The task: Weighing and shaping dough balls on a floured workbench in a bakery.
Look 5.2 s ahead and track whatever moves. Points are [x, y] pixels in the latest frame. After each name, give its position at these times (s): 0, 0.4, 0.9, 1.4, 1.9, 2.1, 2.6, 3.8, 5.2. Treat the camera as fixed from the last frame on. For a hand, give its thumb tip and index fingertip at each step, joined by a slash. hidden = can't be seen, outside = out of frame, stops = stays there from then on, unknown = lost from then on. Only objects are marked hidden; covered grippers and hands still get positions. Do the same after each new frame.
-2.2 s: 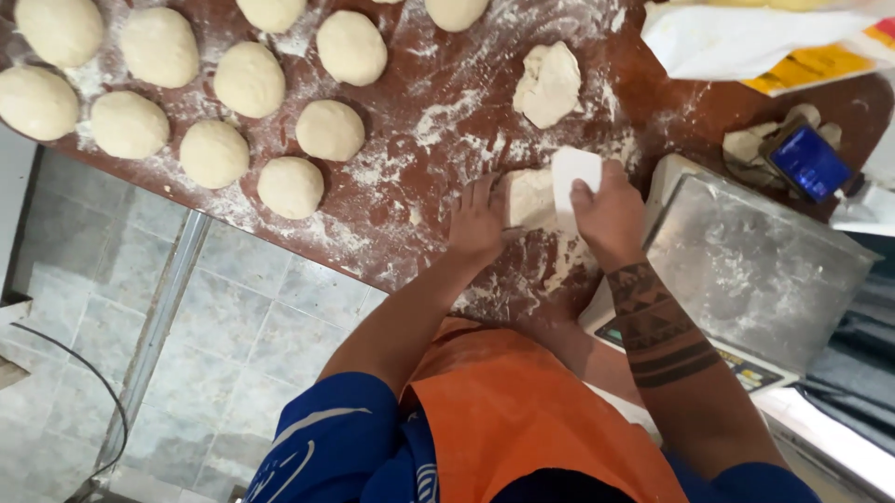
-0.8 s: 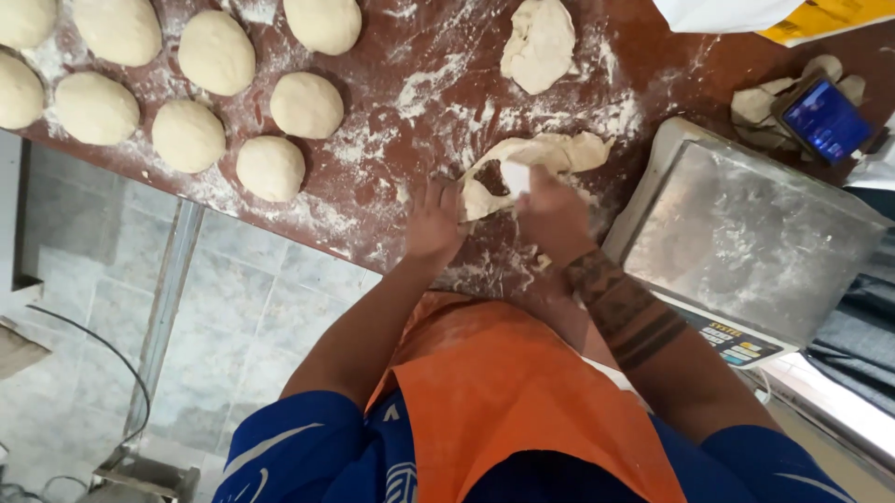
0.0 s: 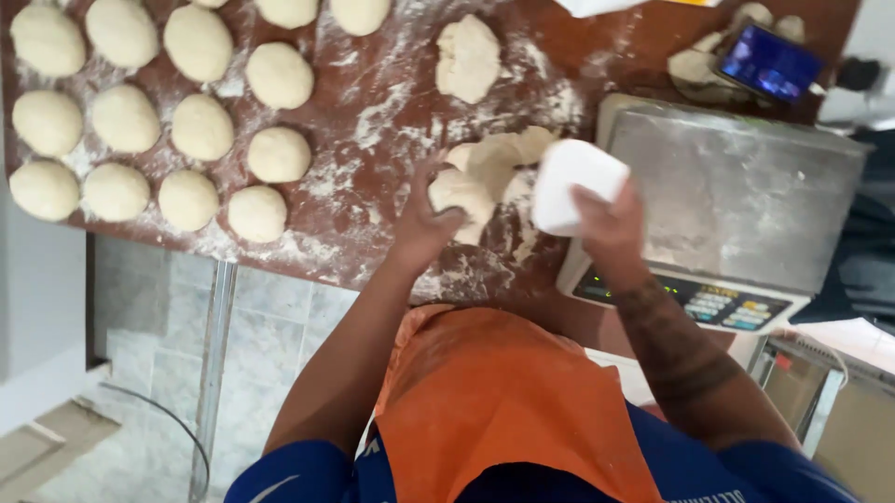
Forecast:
white plastic dough scraper: [576, 184] [838, 290] [857, 305] [855, 319] [838, 331] [821, 332] [762, 294] [809, 264] outside
ragged lump of dough: [506, 152] [506, 152] [506, 152] [506, 152] [506, 152] [506, 152] [512, 162] [461, 163] [491, 171]
rounded portion of dough: [460, 200] [708, 197] stops
left hand: [466, 217]/[444, 166] [705, 230]/[690, 156] [506, 246]/[503, 236] [533, 244]/[532, 232] [690, 189]/[692, 186] [678, 211]/[685, 191] [504, 186]/[486, 134] [530, 143]/[526, 122] [506, 208]/[491, 175]
right hand: [566, 183]/[593, 174] [840, 292]/[878, 292] [857, 309]/outside [854, 321]/outside [837, 333]/[871, 335] [820, 337]/[861, 336] [754, 299]/[795, 296] [803, 271]/[849, 269] outside

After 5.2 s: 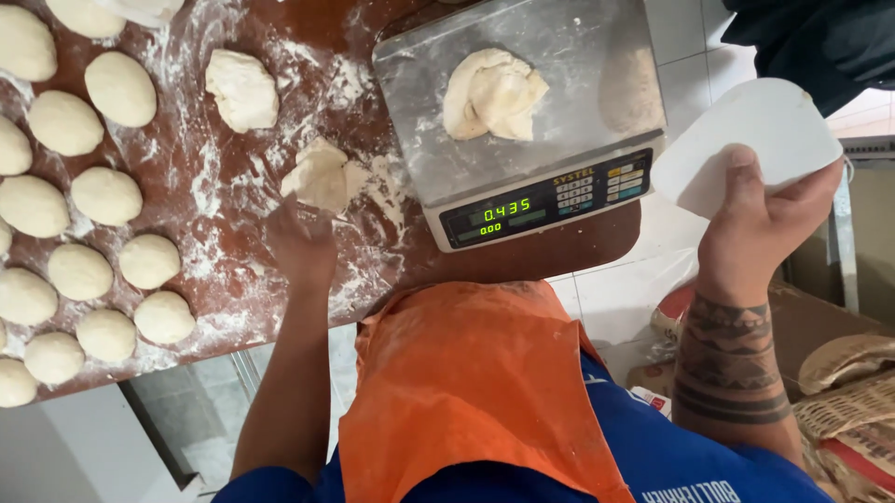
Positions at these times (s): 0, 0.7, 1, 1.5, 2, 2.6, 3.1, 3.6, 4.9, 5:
white plastic dough scraper: [748, 144] [662, 135] [572, 148] [312, 133] [365, 110] [595, 175] [658, 168] [670, 156] [489, 154] [474, 148]
ragged lump of dough: [320, 175] [320, 175] [320, 175] [325, 173] [297, 176] [308, 178] stops
small strip of dough: hidden hidden hidden hidden [322, 131] outside [451, 76] [417, 72] [456, 163] [454, 164]
left hand: [323, 211]/[295, 189] [307, 228]/[284, 209] [321, 218]/[283, 196] [340, 192]/[313, 179] [310, 178]/[290, 165] [306, 2]/outside [420, 75]/[418, 54] [393, 78]/[387, 54] [441, 179]/[432, 170] [439, 178]/[434, 164]
right hand: [742, 153]/[801, 127] [657, 145]/[712, 115] [566, 155]/[604, 124] [321, 144]/[328, 125] [361, 114]/[384, 96] [588, 183]/[626, 179] [655, 173]/[693, 163] [667, 161]/[706, 159] [496, 165]/[515, 150] [484, 162]/[500, 145]

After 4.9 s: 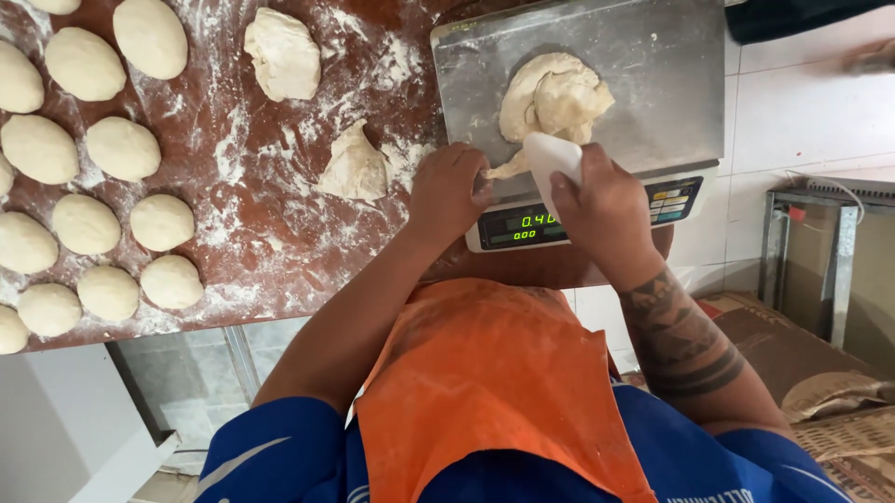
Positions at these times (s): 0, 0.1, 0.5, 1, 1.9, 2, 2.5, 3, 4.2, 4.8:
white plastic dough scraper: [552, 165] [539, 156] [496, 135] [706, 138] [728, 165] [725, 164] [685, 144] [710, 159] [517, 255] [430, 264]
ragged lump of dough: [354, 165] [354, 165] [354, 165] [358, 156] [367, 158] [365, 164] [358, 167] [358, 167] [358, 167] [349, 186]
rounded portion of dough: [555, 99] [555, 99] [555, 99] [555, 99] [555, 99] [555, 99] [575, 104] [539, 64] [242, 136] [251, 152]
small strip of dough: [509, 166] [507, 166] [493, 170] [527, 153] [527, 153] [527, 153] hidden hidden hidden hidden
left hand: [491, 180]/[484, 171] [489, 179]/[487, 164] [485, 178]/[481, 172] [346, 171]/[355, 162] [383, 175]/[354, 141] [398, 165]/[376, 131] [562, 172]/[606, 97] [527, 49]/[528, 26] [241, 147]/[193, 117] [343, 176]/[351, 155]
right hand: [559, 177]/[581, 164] [547, 172]/[566, 157] [523, 151]/[530, 142] [700, 137]/[731, 125] [726, 167]/[758, 159] [723, 162]/[757, 157] [691, 137]/[714, 138] [710, 156]/[734, 147] [517, 253]/[560, 252] [428, 256]/[453, 244]

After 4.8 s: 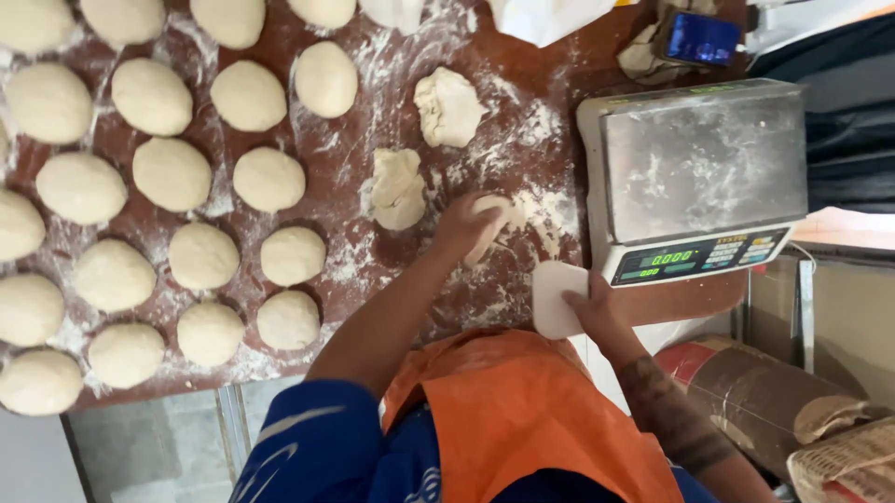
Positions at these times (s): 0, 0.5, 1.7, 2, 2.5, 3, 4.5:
white plastic dough scraper: [559, 298] hidden [534, 255] stops
ragged lump of dough: [489, 224] [528, 237] [584, 240] [597, 241] [527, 259] [461, 315] [524, 216]
left hand: [502, 213]/[495, 196] [526, 254]/[513, 224] [594, 233]/[582, 230] [606, 244]/[568, 232] [547, 278]/[510, 277] [429, 295]/[449, 302] [415, 330]/[387, 301]
right hand: [559, 290]/[575, 279] [554, 231]/[519, 222] [647, 202]/[591, 218] [629, 220]/[593, 238] [616, 261]/[556, 264] [463, 338]/[455, 328] [578, 234]/[545, 220]

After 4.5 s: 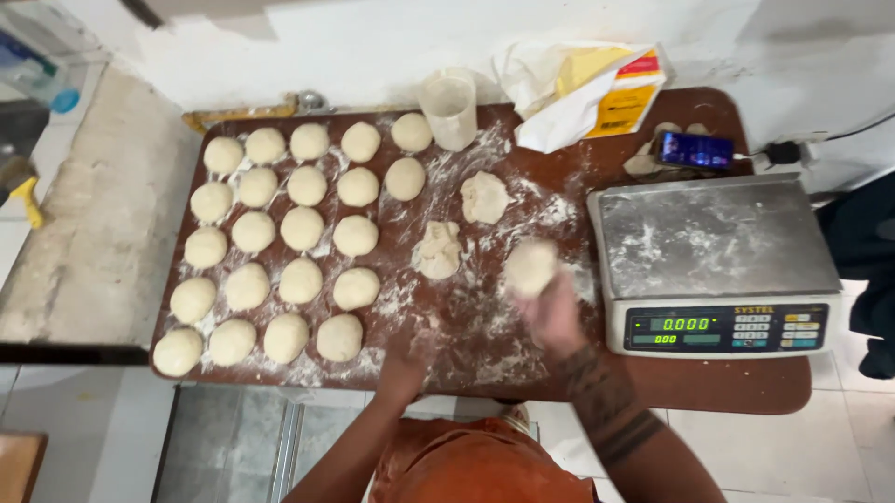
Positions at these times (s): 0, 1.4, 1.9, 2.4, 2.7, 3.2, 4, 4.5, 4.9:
ragged lump of dough: [531, 267] [549, 156] [549, 156] [549, 156] [549, 156] [549, 156] hidden hidden hidden
rounded portion of dough: [439, 250] [412, 307] [438, 278] [438, 290] [464, 274] [451, 275] [446, 270] [435, 274] [435, 301]
left hand: [425, 342]/[410, 320] [370, 305]/[385, 300] [423, 267]/[426, 276] [429, 262]/[433, 274] [448, 260]/[438, 256] [440, 251]/[446, 263] [430, 238]/[442, 252] [426, 247]/[436, 258] [412, 262]/[418, 272]
right hand: [556, 261]/[537, 258] [419, 291]/[410, 289] [421, 267]/[431, 267] [444, 261]/[447, 255] [452, 265]/[467, 272] [479, 261]/[481, 249] [459, 234]/[453, 241] [456, 238]/[445, 242] [424, 291]/[436, 301]

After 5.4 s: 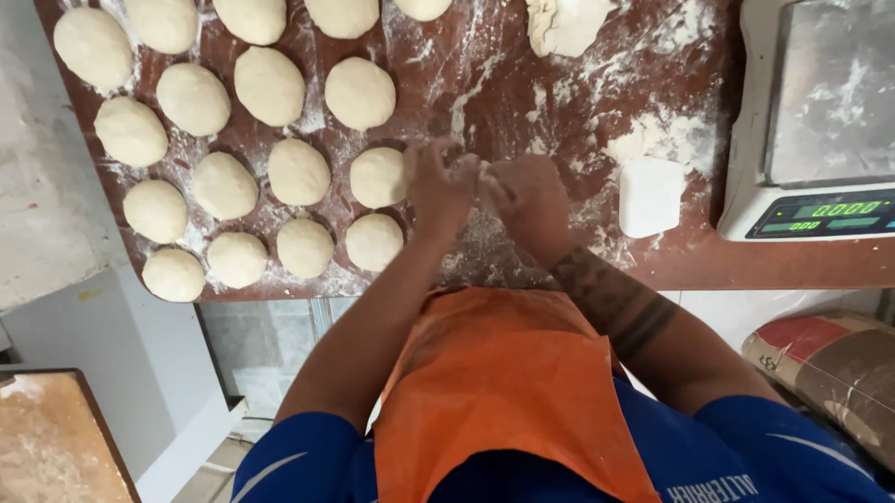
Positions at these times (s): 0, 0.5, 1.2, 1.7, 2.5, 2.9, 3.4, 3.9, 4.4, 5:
rounded portion of dough: [489, 184] [492, 182] [526, 159] [494, 192] [518, 199] [511, 195] [505, 207] [503, 203] [498, 189] [476, 205]
left hand: [474, 157]/[463, 155] [477, 150]/[492, 161] [512, 126]/[517, 127] [459, 148]/[500, 139] [477, 145]/[493, 135] [483, 144]/[496, 136] [476, 148]/[484, 137] [469, 157]/[493, 151] [475, 155]/[500, 151] [448, 185]/[469, 174]
right hand: [491, 186]/[493, 178] [500, 171]/[495, 154] [541, 118]/[520, 114] [485, 194]/[488, 179] [511, 175]/[527, 187] [508, 168]/[526, 177] [504, 182]/[520, 188] [487, 192]/[508, 197] [466, 196]/[480, 164] [495, 165]/[484, 194]

